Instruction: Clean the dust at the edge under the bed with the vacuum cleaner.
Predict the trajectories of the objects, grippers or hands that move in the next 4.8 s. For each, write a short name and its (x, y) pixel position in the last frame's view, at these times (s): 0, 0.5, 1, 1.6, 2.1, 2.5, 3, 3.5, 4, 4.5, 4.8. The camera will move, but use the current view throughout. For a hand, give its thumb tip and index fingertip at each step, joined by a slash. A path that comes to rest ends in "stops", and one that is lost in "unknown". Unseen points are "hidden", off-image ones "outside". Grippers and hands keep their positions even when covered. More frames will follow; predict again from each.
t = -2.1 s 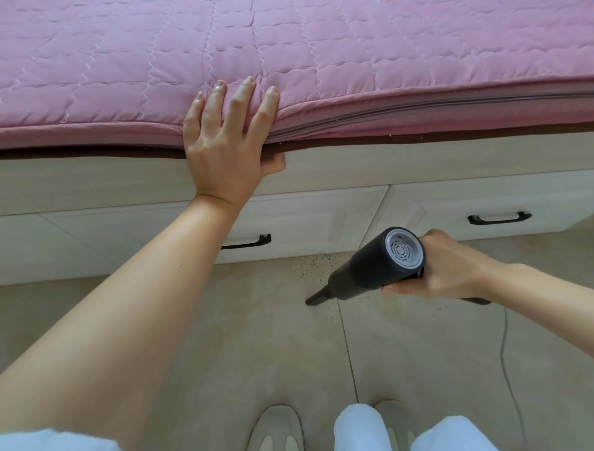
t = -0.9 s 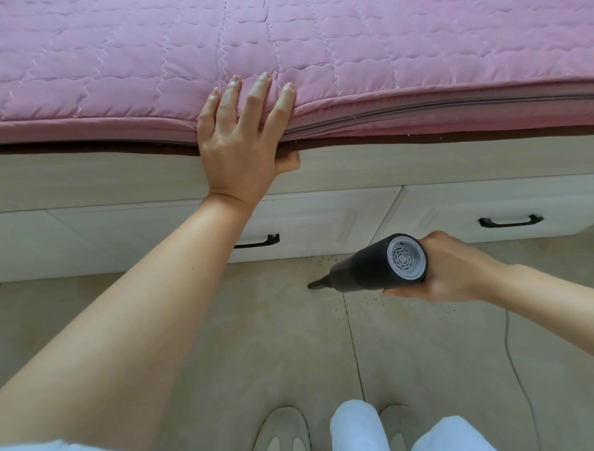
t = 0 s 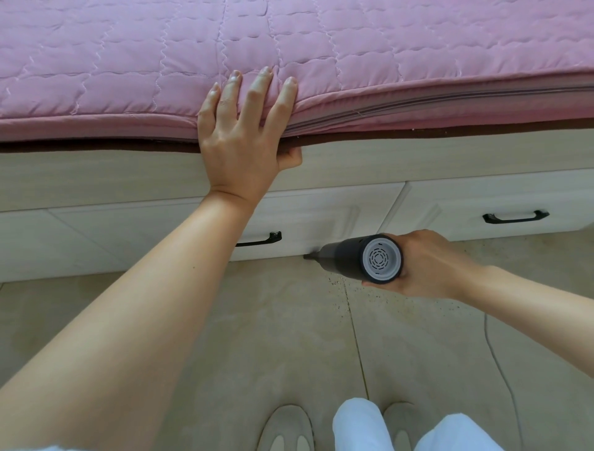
black handheld vacuum cleaner: (355, 258) (359, 254) (384, 253) (406, 253) (415, 270) (420, 277) (427, 293) (408, 268) (392, 253) (414, 265) (429, 280)
left hand: (300, 132)/(276, 77) (290, 138)/(283, 73) (323, 143)/(322, 69) (354, 148)/(355, 74) (355, 150)/(354, 77) (354, 148)/(353, 76) (354, 149)/(356, 76) (355, 148)/(353, 76) (357, 145)/(352, 74) (368, 138)/(354, 68) (372, 145)/(366, 63)
right hand: (366, 282)/(365, 244) (369, 277)/(369, 240) (395, 275)/(396, 239) (413, 277)/(416, 252) (427, 295)/(429, 270) (430, 304)/(433, 277) (444, 321)/(445, 294) (418, 293)/(435, 278) (400, 278)/(401, 243) (425, 288)/(438, 272) (443, 300)/(462, 289)

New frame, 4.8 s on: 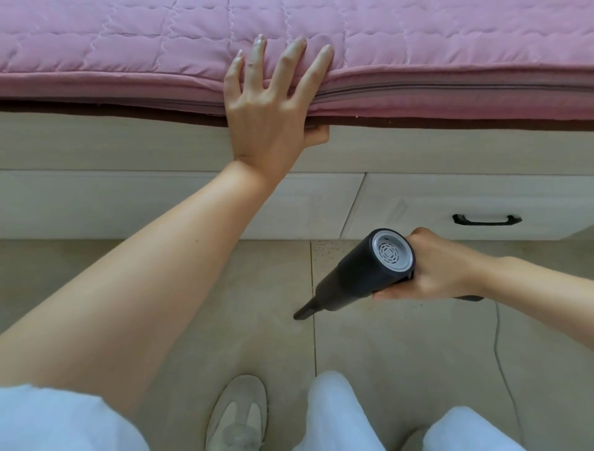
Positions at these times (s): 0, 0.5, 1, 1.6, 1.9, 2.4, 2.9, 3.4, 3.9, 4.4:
black handheld vacuum cleaner: (362, 271) (401, 288) (425, 283) (417, 257) (414, 252) (402, 243) (388, 242) (375, 243) (400, 239) (423, 243)
left hand: (326, 131)/(316, 44) (339, 128)/(334, 45) (348, 121)/(331, 44) (365, 126)/(360, 54) (371, 128)/(360, 54) (371, 130)/(364, 54) (369, 129)/(363, 54) (371, 129)/(360, 56) (369, 127)/(357, 55) (374, 126)/(360, 55)
right hand: (375, 292)/(387, 282) (417, 313)/(422, 290) (437, 307)/(453, 291) (427, 282)/(436, 260) (421, 278)/(440, 264) (406, 270)/(428, 253) (398, 265)/(399, 236) (387, 265)/(384, 231) (411, 264)/(415, 237) (430, 270)/(441, 255)

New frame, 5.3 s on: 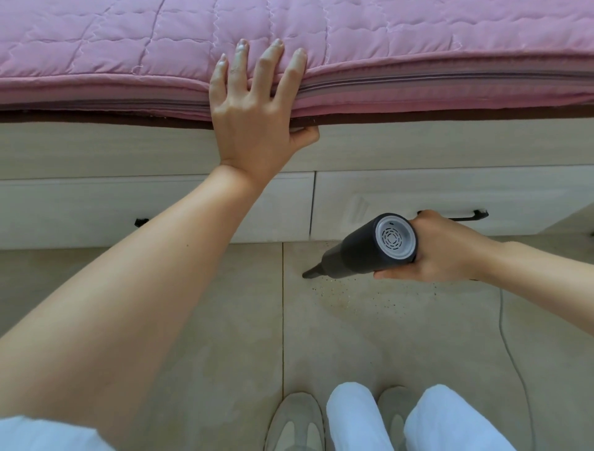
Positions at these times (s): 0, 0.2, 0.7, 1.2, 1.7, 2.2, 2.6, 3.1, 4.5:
black handheld vacuum cleaner: (367, 249) (372, 249) (385, 257) (391, 267) (406, 267) (423, 283) (416, 259) (411, 262) (359, 245)
left hand: (307, 120)/(286, 50) (305, 117)/(287, 45) (347, 121)/(340, 45) (345, 124)/(336, 53) (342, 127)/(336, 53) (341, 127)/(337, 50) (358, 122)/(346, 45) (359, 132)/(352, 53) (355, 132)/(350, 54)
right hand: (376, 274)/(380, 252) (383, 274)/(388, 251) (398, 282)/(396, 259) (403, 292)/(408, 270) (420, 292)/(422, 269) (443, 309)/(444, 285) (428, 285)/(439, 268) (426, 286)/(429, 264) (370, 268)/(370, 233)

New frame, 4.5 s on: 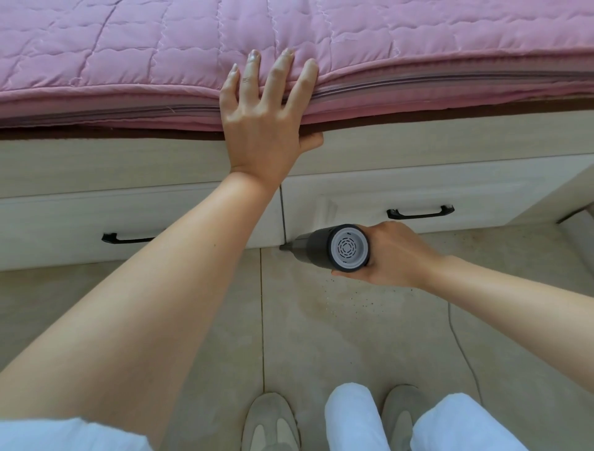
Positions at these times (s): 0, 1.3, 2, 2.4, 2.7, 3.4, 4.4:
black handheld vacuum cleaner: (325, 247) (377, 246) (394, 264) (404, 278) (414, 297) (419, 268) (396, 241)
left hand: (314, 136)/(299, 61) (320, 137)/(301, 59) (315, 139)/(299, 60) (312, 138)/(299, 61) (311, 138)/(298, 60) (353, 129)/(342, 48) (357, 125)/(346, 53)
right hand: (335, 270)/(337, 234) (390, 268)/(391, 244) (412, 286)/(407, 261) (420, 299)/(422, 279) (434, 319)/(429, 294) (442, 288)/(445, 267) (412, 266)/(405, 230)

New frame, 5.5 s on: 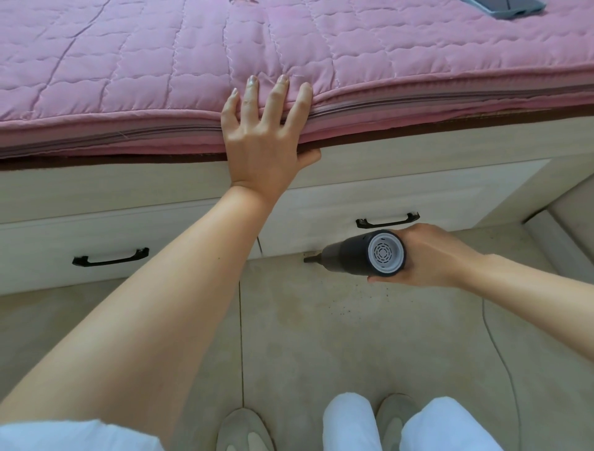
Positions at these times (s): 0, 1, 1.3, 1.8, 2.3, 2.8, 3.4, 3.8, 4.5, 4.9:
black handheld vacuum cleaner: (358, 255) (374, 240) (385, 238) (389, 242) (398, 248) (411, 247) (393, 242) (400, 247) (388, 247) (404, 258)
left hand: (309, 150)/(295, 83) (357, 145)/(355, 75) (359, 144)/(354, 78) (354, 145)/(353, 78) (358, 142)/(350, 76) (363, 142)/(351, 77) stops
right hand: (369, 280)/(363, 240) (388, 261)/(383, 230) (399, 260)/(394, 231) (403, 262)/(391, 226) (413, 270)/(402, 237) (421, 273)/(434, 255) (405, 263)/(398, 238) (411, 270)/(408, 249) (405, 266)/(389, 240) (423, 280)/(409, 255)

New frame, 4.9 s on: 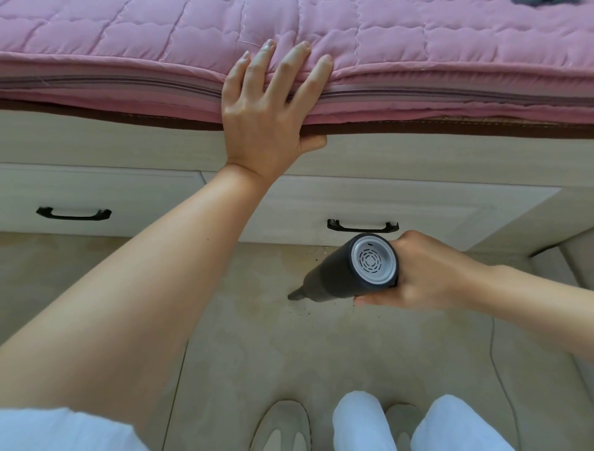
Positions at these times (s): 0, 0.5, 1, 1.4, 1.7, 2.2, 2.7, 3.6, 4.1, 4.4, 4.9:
black handheld vacuum cleaner: (345, 271) (354, 270) (347, 273) (351, 297) (350, 297) (383, 281) (398, 260) (410, 265) (390, 257) (373, 252) (395, 255)
left hand: (329, 136)/(317, 53) (326, 136)/(315, 51) (330, 133)/(316, 51) (330, 132)/(315, 50) (334, 130)/(313, 51) (332, 126)/(311, 48) (376, 123)/(375, 40) (388, 131)/(372, 50) (389, 132)/(371, 50) (388, 134)/(374, 50) (391, 130)/(371, 51)
right hand: (356, 299)/(356, 268) (366, 298)/(362, 270) (358, 303)/(360, 275) (366, 326)/(365, 290) (367, 328)/(362, 292) (402, 306)/(404, 286) (412, 291)/(419, 269) (424, 298)/(424, 269) (400, 286)/(395, 246) (385, 277)/(383, 242) (408, 280)/(408, 250)

